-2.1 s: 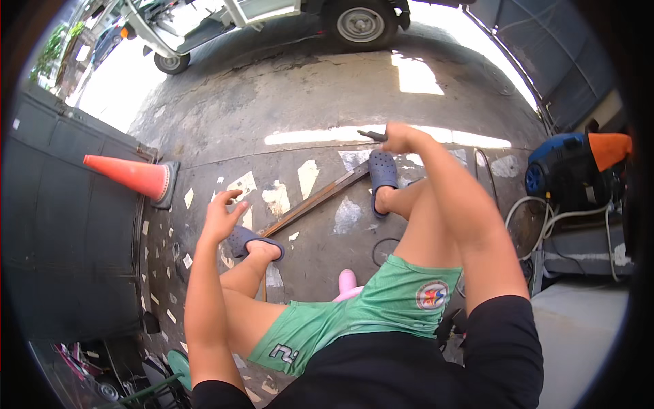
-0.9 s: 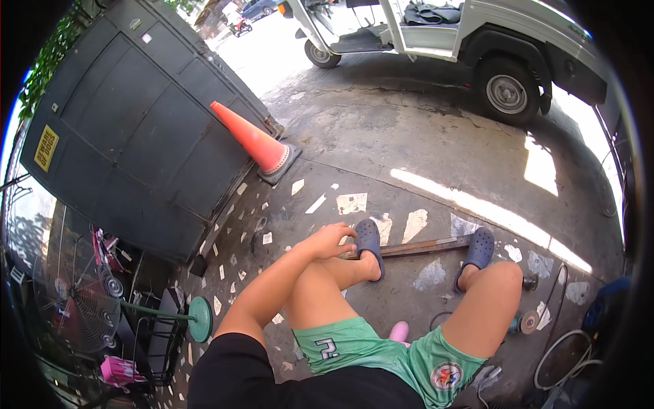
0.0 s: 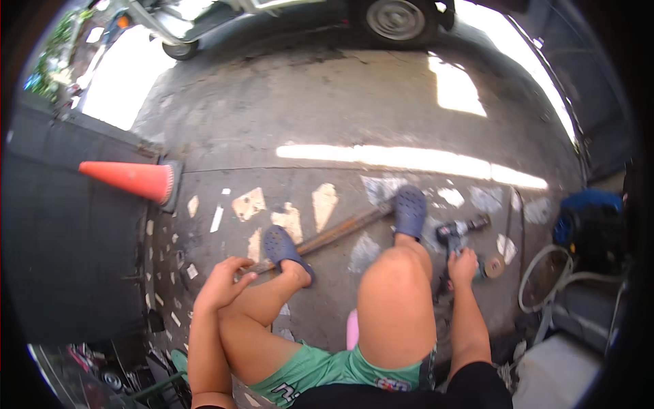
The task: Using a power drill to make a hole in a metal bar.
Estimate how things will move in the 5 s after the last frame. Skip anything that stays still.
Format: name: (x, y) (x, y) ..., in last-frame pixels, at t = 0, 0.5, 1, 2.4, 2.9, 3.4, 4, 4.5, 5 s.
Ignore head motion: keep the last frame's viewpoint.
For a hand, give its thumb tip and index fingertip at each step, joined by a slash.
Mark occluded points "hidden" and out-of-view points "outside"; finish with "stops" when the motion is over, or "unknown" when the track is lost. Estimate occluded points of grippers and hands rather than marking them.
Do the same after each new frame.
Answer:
cordless drill with wire brush wheel: (452, 232) (461, 222) (428, 211) (385, 262) (383, 266) (385, 261) (379, 263) (389, 259) (379, 268)
left hand: (254, 278)/(251, 265) (267, 268)/(265, 253) (381, 236)/(389, 242) (381, 246)/(379, 249) (378, 249)/(378, 250) (380, 246)/(379, 247) (373, 249)/(373, 252) (383, 244)/(382, 248) (374, 254)/(373, 256)
right hand: (454, 256)/(463, 256) (454, 241)/(463, 227) (427, 232)/(428, 217) (393, 253)/(390, 251) (391, 256)/(392, 258) (392, 255)/(392, 256) (386, 257)/(387, 259) (396, 258)/(395, 254) (386, 262)/(389, 265)

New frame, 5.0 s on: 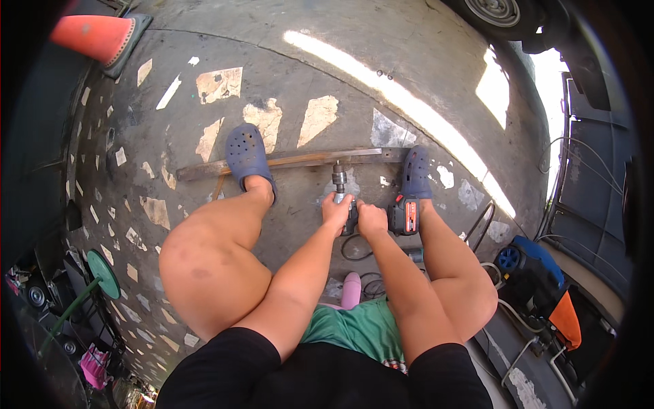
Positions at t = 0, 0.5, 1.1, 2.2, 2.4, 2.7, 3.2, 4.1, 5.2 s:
cordless drill with wire brush wheel: (348, 212) (353, 210) (352, 209) (340, 208) (330, 212) (344, 211) (347, 208) (324, 209) (326, 211)
left hand: (352, 196)/(347, 197) (356, 195)/(350, 197) (354, 194)/(348, 195) (343, 191)/(335, 192) (332, 196)/(325, 196) (347, 197)/(338, 197) (349, 193)/(341, 191) (327, 194)/(316, 194) (325, 197)/(315, 196)
right hand: (362, 211)/(361, 213) (366, 210)/(363, 210) (363, 214)/(361, 209) (353, 212)/(352, 211) (343, 213)/(343, 213) (354, 221)/(354, 216) (356, 217)/(358, 213) (335, 208)/(336, 208) (334, 219)/(335, 212)

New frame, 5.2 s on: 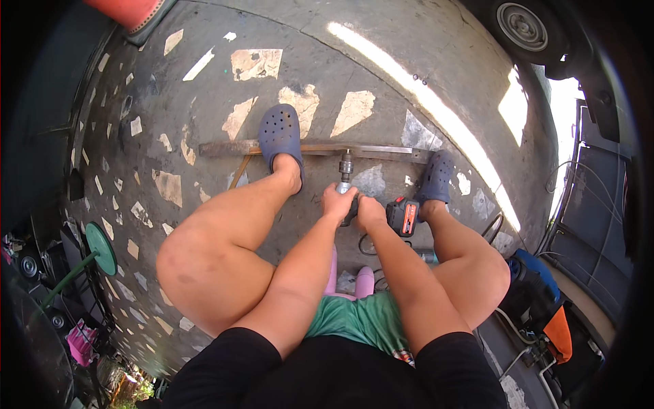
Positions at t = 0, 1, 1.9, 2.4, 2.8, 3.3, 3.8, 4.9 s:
cordless drill with wire brush wheel: (349, 203) (336, 202) (339, 200) (346, 200) (339, 199) (346, 202) (346, 203) (450, 167)
thin rusty metal strip: (341, 147) (341, 147) (341, 147) (341, 147) (341, 147) (341, 147) (341, 147) (323, 146)
left hand: (351, 189)/(340, 187) (341, 186)/(333, 189) (341, 184)/(333, 186) (346, 184)/(335, 185) (340, 184)/(329, 185) (348, 186)/(336, 186) (347, 188)/(335, 187) (329, 162)/(321, 156)
right hand: (357, 212)/(358, 205) (347, 207)/(348, 201) (351, 205)/(351, 204) (356, 205)/(355, 203) (349, 205)/(349, 204) (354, 210)/(355, 206) (355, 209)/(356, 204) (435, 193)/(436, 175)

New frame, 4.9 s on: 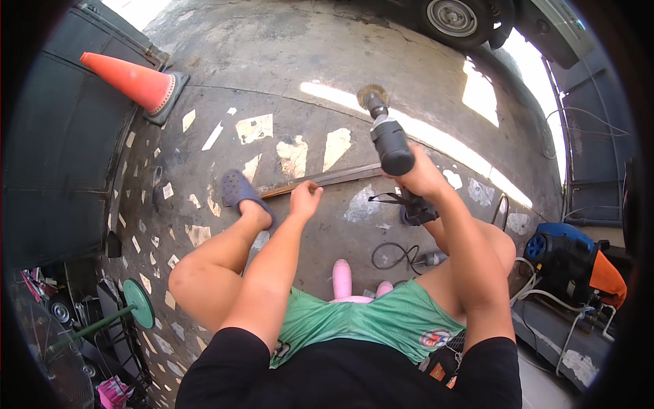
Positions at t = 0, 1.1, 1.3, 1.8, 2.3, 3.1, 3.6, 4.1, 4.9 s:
cordless drill with wire brush wheel: (392, 146) (437, 127) (426, 127) (418, 130) (388, 150) (381, 212) (360, 222) (350, 225) (346, 227)
left hand: (323, 189)/(317, 187) (311, 167)/(307, 169) (307, 183)/(305, 188) (311, 188)/(311, 194) (300, 174)/(309, 184) (387, 188)/(380, 196) (361, 207)/(357, 213) (350, 211)/(348, 216) (348, 213)/(338, 218)
right hand: (387, 169)/(387, 159) (419, 157)/(425, 139) (409, 155)/(415, 136) (402, 158)/(410, 137) (379, 166)/(386, 139) (393, 219)/(390, 202) (373, 224)/(373, 222) (358, 233)/(360, 224) (352, 236)/(355, 228)

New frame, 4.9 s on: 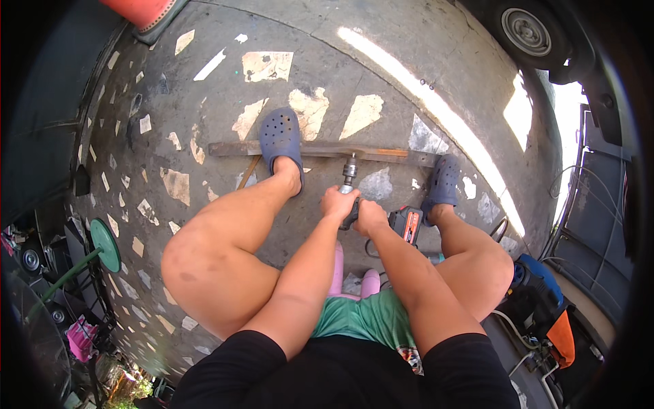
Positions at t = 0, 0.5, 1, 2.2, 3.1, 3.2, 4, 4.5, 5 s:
cordless drill with wire brush wheel: (349, 208) (335, 206) (334, 204) (336, 201) (359, 203) (356, 207) (360, 203) (362, 204) (357, 201)
left hand: (356, 193)/(341, 193) (343, 192)/(330, 192) (342, 189)/(328, 190) (343, 184)/(330, 185) (370, 194)/(356, 187) (368, 199)/(353, 191) (373, 192)/(350, 182) (373, 194)/(348, 185) (366, 192)/(345, 185)
right hand: (355, 220)/(359, 211) (340, 219)/(346, 213) (338, 218)/(345, 209) (343, 213)/(346, 207) (356, 217)/(362, 210) (351, 219)/(360, 211) (361, 213)/(368, 206) (357, 219)/(365, 212) (353, 216)/(361, 208)

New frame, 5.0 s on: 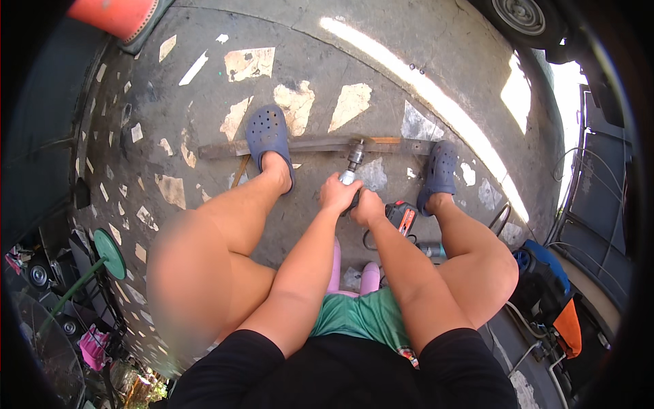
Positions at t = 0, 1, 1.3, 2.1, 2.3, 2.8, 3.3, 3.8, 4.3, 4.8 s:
cordless drill with wire brush wheel: (352, 194) (354, 195) (360, 194) (358, 192) (358, 191) (355, 194) (371, 192) (369, 192) (378, 192) (370, 189)
left hand: (360, 184)/(338, 179) (365, 181)/(344, 174) (373, 185)/(351, 175) (368, 180)/(348, 174) (366, 180)/(346, 173) (363, 180)/(345, 177) (381, 182)/(359, 172) (357, 153)/(342, 143) (334, 154)/(335, 141) (367, 161)/(352, 164)
right hand: (348, 210)/(356, 201) (353, 209)/(361, 200) (355, 208)/(364, 200) (355, 206)/(363, 200) (354, 205)/(363, 199) (351, 207)/(360, 199) (362, 206)/(372, 197) (372, 206)/(382, 189) (379, 208)/(395, 190) (374, 204)/(384, 190)

